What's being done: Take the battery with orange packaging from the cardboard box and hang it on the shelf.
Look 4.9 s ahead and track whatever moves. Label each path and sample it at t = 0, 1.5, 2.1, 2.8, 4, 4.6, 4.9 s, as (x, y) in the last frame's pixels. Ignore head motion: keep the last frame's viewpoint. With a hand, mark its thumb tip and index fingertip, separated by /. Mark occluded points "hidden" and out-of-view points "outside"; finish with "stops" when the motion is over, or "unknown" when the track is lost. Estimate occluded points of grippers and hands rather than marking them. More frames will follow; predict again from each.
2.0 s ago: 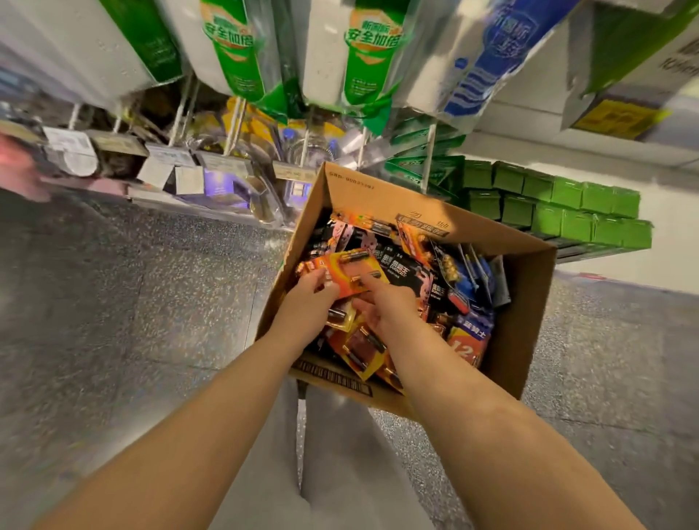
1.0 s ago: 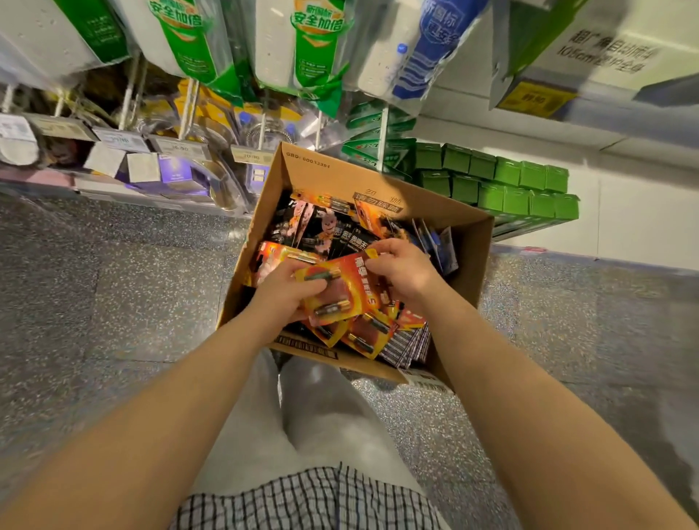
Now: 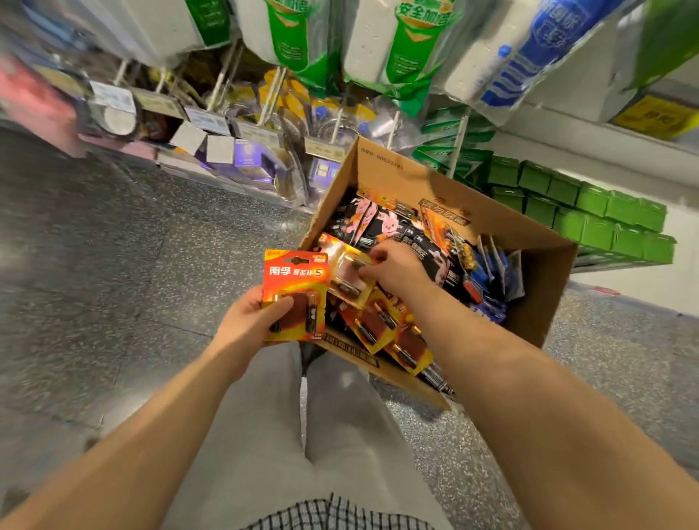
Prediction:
orange battery pack: (344, 269) (247, 291) hidden hidden hidden hidden hidden
orange battery pack: (371, 320) (339, 315) (286, 292) (288, 293) hidden hidden hidden
orange battery pack: hidden hidden hidden (396, 334) (327, 315) (323, 305) (331, 303)
left hand: (295, 299)/(295, 290) (269, 284)/(269, 269) (262, 249)/(285, 260) (300, 287)/(298, 272) (335, 327)/(331, 279) (330, 322)/(329, 286) (341, 318)/(334, 281)
right hand: (358, 268)/(369, 254) (351, 298)/(356, 302) (327, 272)/(323, 281) (397, 332)/(409, 317) (347, 294)/(357, 281) (411, 324)/(427, 297) (413, 322)/(423, 295)

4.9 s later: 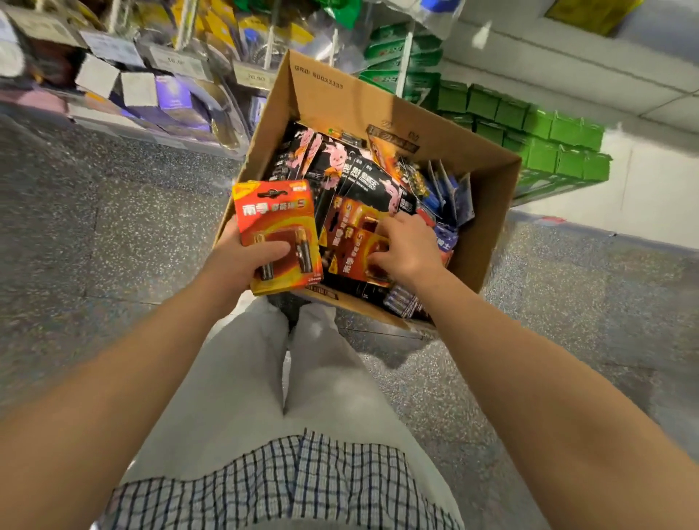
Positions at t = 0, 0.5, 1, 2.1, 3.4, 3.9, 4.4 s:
orange battery pack: (278, 236) (260, 243) (228, 206) (155, 211) hidden hidden hidden
orange battery pack: (363, 251) (356, 236) (372, 240) (291, 174) hidden hidden hidden
orange battery pack: (352, 219) hidden hidden (218, 179) hidden hidden hidden
left hand: (289, 248)/(280, 215) (275, 255)/(258, 222) (255, 215)/(232, 175) (159, 215)/(160, 153) unknown
right hand: (368, 252)/(377, 225) (356, 240)/(372, 222) (366, 242)/(367, 238) (277, 161)/(263, 141) unknown

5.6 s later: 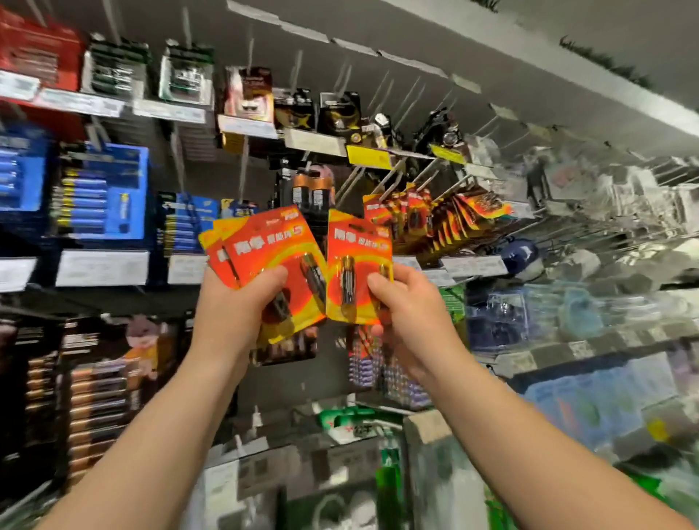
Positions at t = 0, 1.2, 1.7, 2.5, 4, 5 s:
orange battery pack: hidden hidden hidden hidden (320, 225) (357, 210)
orange battery pack: (359, 269) (372, 196) (372, 194) (386, 186) hidden hidden
orange battery pack: (273, 273) (342, 214) (352, 224) (347, 214) (365, 205) (382, 192)
left hand: (288, 271)/(270, 240) (339, 211)/(338, 198) (363, 218)/(342, 201) (353, 206)/(330, 192) (324, 213)/(304, 200) (347, 203)/(327, 205)
right hand: (366, 277)/(365, 269) (383, 189)/(379, 190) (374, 182)/(376, 188) (364, 199)/(360, 197) (369, 208)/(376, 209) (366, 210)/(364, 209)

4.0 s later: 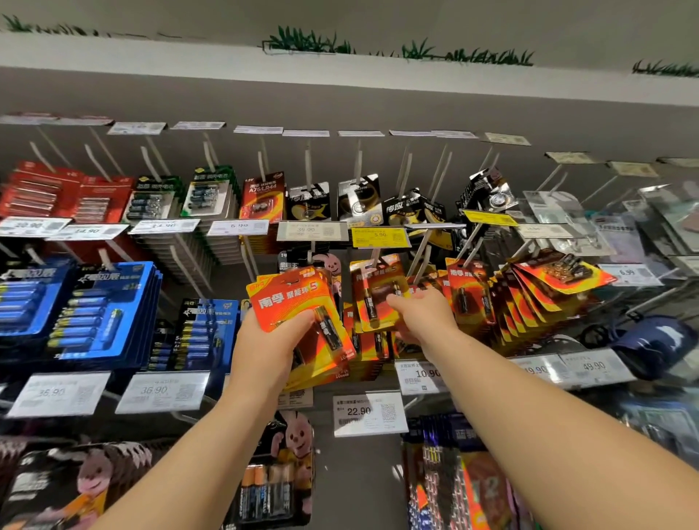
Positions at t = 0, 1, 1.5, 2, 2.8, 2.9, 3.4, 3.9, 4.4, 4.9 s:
orange battery pack: hidden hidden hidden hidden hidden hidden hidden (339, 342) (320, 320) (306, 321)
orange battery pack: hidden hidden (311, 314) (294, 315) (319, 316) (318, 317) (318, 327) (372, 288) (388, 280) (386, 281)
orange battery pack: (303, 326) (341, 303) (392, 291) (383, 285) (378, 286) (378, 286) (378, 286) hidden hidden hidden
orange battery pack: (382, 292) (387, 275) hidden hidden hidden hidden hidden hidden hidden hidden
left hand: (312, 309)/(295, 294) (328, 295)/(314, 298) (315, 295)/(302, 292) (296, 299)/(286, 292) (323, 300)/(310, 295) (320, 302)/(312, 298) (313, 311)/(323, 312) (342, 313)/(320, 296) (318, 297)/(293, 280) (301, 299)/(280, 280)
right hand: (388, 294)/(403, 294) (362, 300)/(368, 299) (408, 297)/(419, 294) (392, 294)/(400, 299) (345, 339)/(356, 321) (342, 336)/(355, 329) (345, 334)/(360, 341) (389, 296)/(403, 298) (400, 286)/(420, 278) (396, 293)/(412, 294)

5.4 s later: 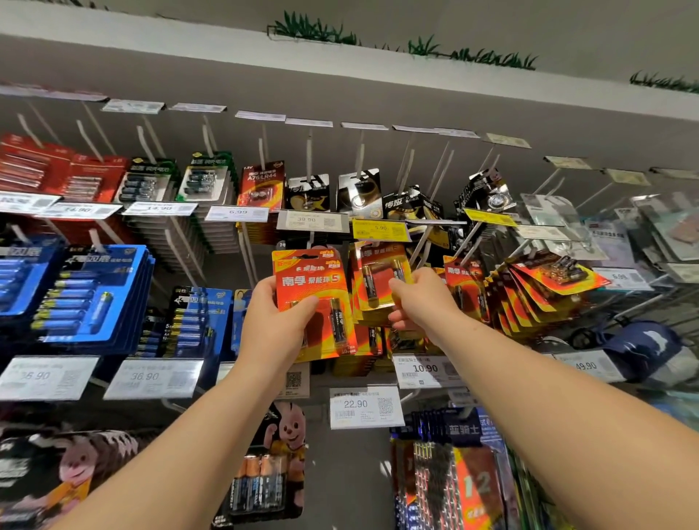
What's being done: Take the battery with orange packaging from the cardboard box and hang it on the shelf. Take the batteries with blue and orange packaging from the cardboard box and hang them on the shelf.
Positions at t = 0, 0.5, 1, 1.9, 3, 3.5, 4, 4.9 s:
orange battery pack: hidden hidden hidden (298, 286) (300, 290) (321, 293) (364, 283) (376, 283)
orange battery pack: (315, 307) (317, 317) (334, 307) (384, 280) (375, 284) (380, 261) hidden hidden
left hand: (314, 287)/(292, 269) (316, 295)/(295, 277) (335, 290)/(303, 265) (294, 298)/(268, 255) (295, 298)/(266, 260) (316, 298)/(286, 264) (311, 300)/(293, 273) (305, 285)/(293, 264)
right hand: (392, 278)/(398, 283) (386, 287)/(405, 305) (340, 311)/(351, 307) (395, 275)/(402, 275) (389, 274)/(411, 278) (325, 297)/(333, 294) (377, 284)/(377, 284) (387, 280)/(398, 287)

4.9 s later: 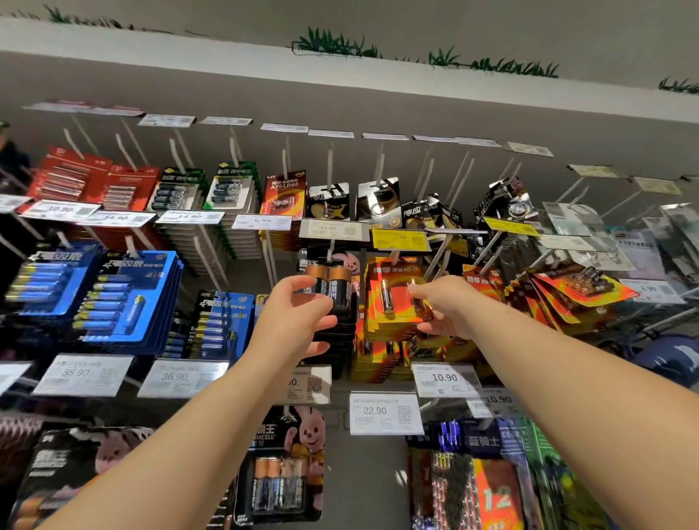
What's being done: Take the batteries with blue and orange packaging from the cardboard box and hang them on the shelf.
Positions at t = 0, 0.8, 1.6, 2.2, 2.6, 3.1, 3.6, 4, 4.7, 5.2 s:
left hand: (327, 292)/(315, 271) outside unknown
right hand: (406, 288)/(417, 295) outside unknown

